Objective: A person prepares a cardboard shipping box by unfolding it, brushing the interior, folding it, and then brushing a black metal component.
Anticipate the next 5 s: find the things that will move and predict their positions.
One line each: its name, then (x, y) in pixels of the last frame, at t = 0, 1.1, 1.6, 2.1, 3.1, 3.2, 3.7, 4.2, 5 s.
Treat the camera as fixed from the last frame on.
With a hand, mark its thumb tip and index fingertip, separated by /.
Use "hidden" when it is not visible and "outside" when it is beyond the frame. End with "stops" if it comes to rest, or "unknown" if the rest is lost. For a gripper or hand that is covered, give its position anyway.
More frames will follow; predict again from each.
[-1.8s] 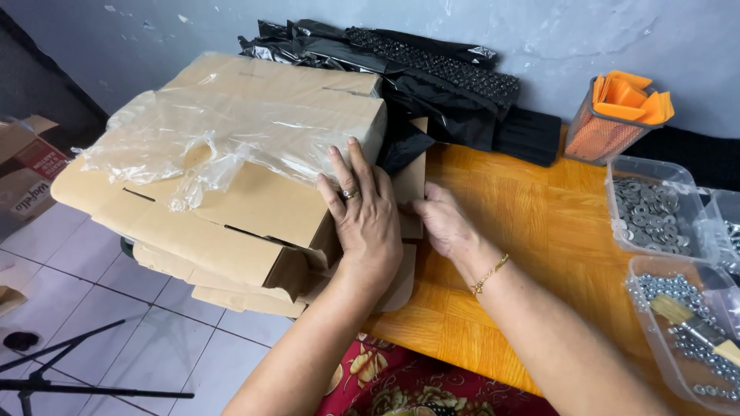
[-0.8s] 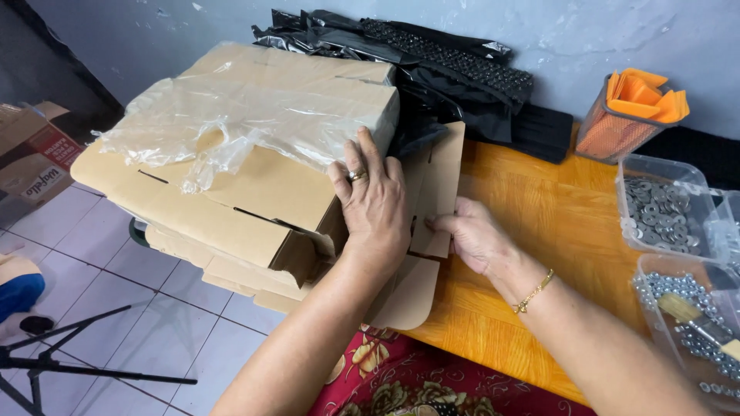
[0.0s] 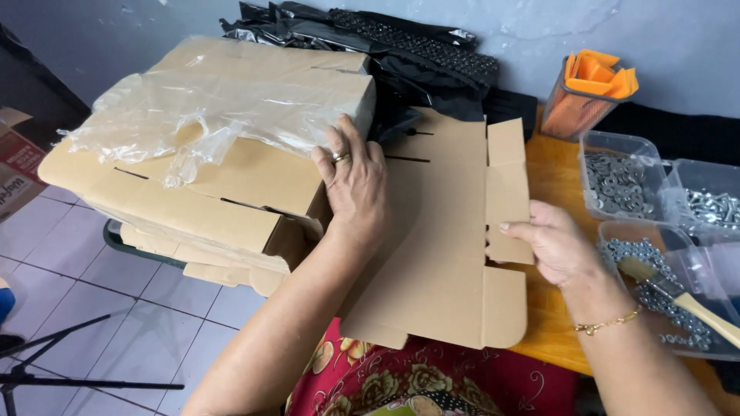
flat cardboard box blank: (414, 225) (468, 233) (474, 234) (475, 231) (477, 228) (478, 228) (474, 226) stops
paintbrush with orange-tipped handle: (689, 304) (689, 304) (699, 312) (737, 260) (555, 133) (497, 156) (435, 156) (456, 108) (471, 147)
left hand: (367, 174)/(366, 156) (437, 234)/(413, 198) (446, 232)/(418, 202) (452, 234)/(425, 195) (466, 225)/(432, 200) (468, 220)/(429, 191) (450, 209)/(412, 170) stops
right hand: (495, 226)/(495, 203) (572, 243)/(599, 202) (736, 345)/(723, 318) outside (557, 143)/(565, 138) (516, 156)/(518, 153) (456, 148)/(451, 145) (463, 121)/(461, 113) (495, 146)/(490, 140)

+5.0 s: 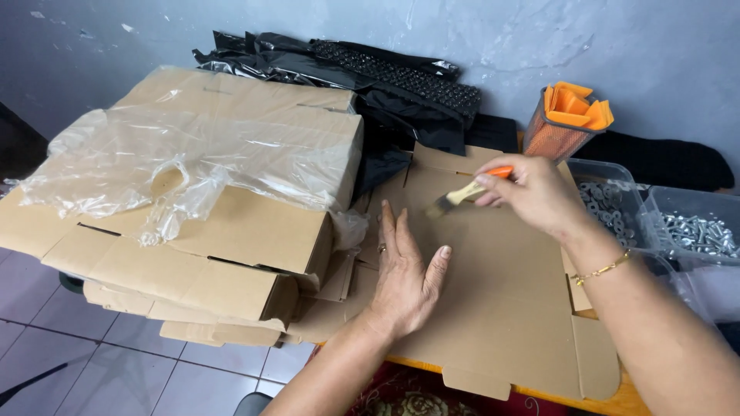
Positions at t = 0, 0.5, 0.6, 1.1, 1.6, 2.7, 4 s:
paintbrush with orange-tipped handle: (468, 192) (457, 173) (492, 170) (456, 201) (550, 256) (511, 309) (436, 255)
left hand: (448, 250)/(405, 211) (449, 253)/(408, 216) (449, 254)/(407, 217) (446, 252)/(410, 218) (452, 258)/(414, 221) (429, 275)/(404, 238) (410, 236)/(384, 215)
right hand: (484, 181)/(479, 173) (464, 174)/(459, 165) (495, 170)/(492, 164) (471, 194)/(464, 188) (552, 258)/(552, 254) (525, 333)/(522, 316) (438, 235)/(430, 232)

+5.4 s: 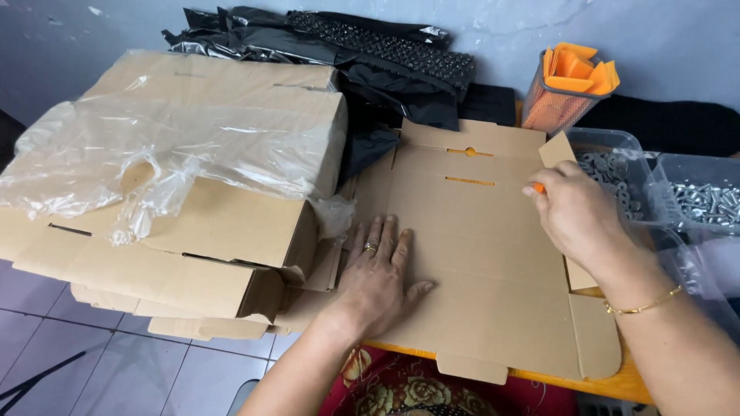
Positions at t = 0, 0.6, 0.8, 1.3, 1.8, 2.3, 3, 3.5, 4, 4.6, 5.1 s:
paintbrush with orange-tipped handle: (536, 188) (462, 149) (434, 165) (491, 177) (561, 177) (571, 241) (488, 320) (514, 153) (437, 133) (462, 128) (485, 136)
left hand: (433, 281)/(408, 229) (435, 283)/(409, 232) (435, 282)/(408, 232) (432, 283)/(407, 233) (431, 282)/(406, 232) (431, 283)/(408, 224) (455, 229)/(430, 190) (459, 234)/(432, 195) stops
right hand: (527, 193)/(528, 187) (451, 153)/(450, 143) (431, 167)/(426, 155) (489, 189)/(492, 189) (543, 186)/(548, 188) (563, 257)/(559, 241) (481, 351)/(481, 324) (508, 166)/(510, 164) (434, 133)/(431, 129) (462, 128)/(456, 124) (481, 139)/(475, 137)

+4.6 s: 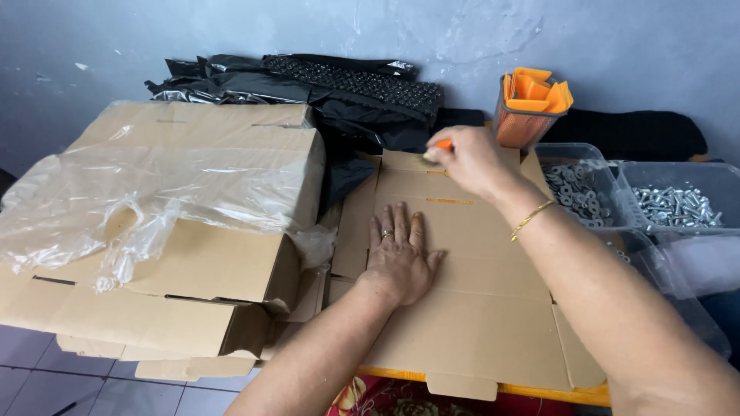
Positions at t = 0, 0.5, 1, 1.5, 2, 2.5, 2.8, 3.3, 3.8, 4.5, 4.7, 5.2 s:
paintbrush with orange-tipped handle: (436, 150) (458, 156) (530, 178) (544, 323) (488, 283) (429, 361) (427, 269) (401, 199) (422, 225) (383, 175) (378, 183) (402, 198)
left hand: (443, 252)/(416, 216) (443, 252)/(413, 213) (439, 228)/(401, 200) (448, 245)/(408, 208) (445, 244)/(407, 210) (428, 218)/(399, 199) (390, 186)/(381, 173) (366, 178)/(375, 174) (367, 176)/(377, 178) (339, 183)/(353, 173) (343, 183)/(356, 173) (346, 180)/(360, 174)
right hand: (436, 151)/(430, 147) (454, 160)/(449, 159) (513, 197)/(512, 199) (512, 289)/(543, 313) (487, 307)/(482, 290) (449, 332)/(433, 330) (439, 272)/(424, 263) (396, 210)/(390, 198) (420, 222)/(412, 216) (377, 175)/(371, 165) (375, 176)/(369, 169) (391, 187)/(387, 183)

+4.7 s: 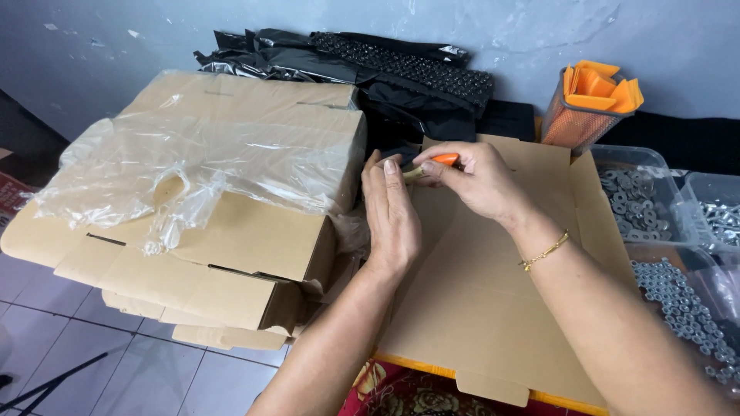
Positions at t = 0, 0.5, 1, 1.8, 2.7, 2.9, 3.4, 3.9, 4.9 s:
paintbrush with orange-tipped handle: (422, 170) (447, 188) (507, 168) (473, 158) (497, 240) (532, 204) (478, 225) (667, 342) outside
left hand: (391, 167)/(402, 158) (394, 164)/(405, 160) (424, 168)/(423, 177) (467, 253)/(431, 208) (466, 254)/(431, 208) (466, 254)/(430, 208) (434, 191)/(410, 176) (463, 222)/(431, 204) (467, 260)/(441, 214)
right hand: (420, 163)/(414, 155) (436, 175)/(432, 171) (511, 148)/(514, 148) (483, 155)/(475, 147) (513, 250)/(500, 232) (521, 219)/(519, 203) (473, 234)/(466, 219) (676, 343)/(662, 331) outside

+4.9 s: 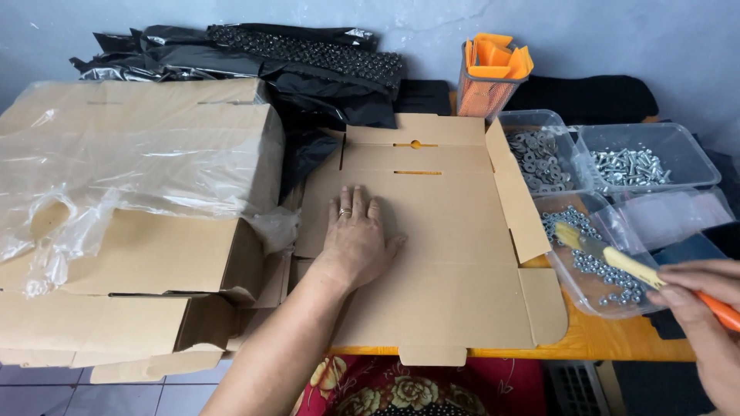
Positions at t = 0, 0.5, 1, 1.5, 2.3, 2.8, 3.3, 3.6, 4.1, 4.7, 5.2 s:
flat cardboard box blank: (421, 236) (420, 235) (421, 236) (419, 236) (424, 240) (420, 242) (435, 251) (453, 263) (454, 241) (463, 236) (485, 247)
left hand: (402, 237)/(372, 196) (401, 236)/(370, 196) (401, 233)/(372, 196) (405, 236)/(377, 204) (415, 265)/(383, 205) (404, 272)/(384, 216) (418, 280)/(398, 217) (451, 294)/(418, 235) (459, 404)/(482, 264) (440, 265)/(413, 220) (438, 319)/(434, 256)
right hand: (668, 283)/(662, 269) (627, 274)/(636, 261) (442, 363)/(446, 317) (444, 328)/(444, 285) (529, 227)/(534, 212) (517, 233)/(518, 216) (575, 242)/(577, 227) (606, 278)/(613, 230) (564, 309)/(580, 272) (581, 327)/(544, 291) (556, 320)/(520, 300)

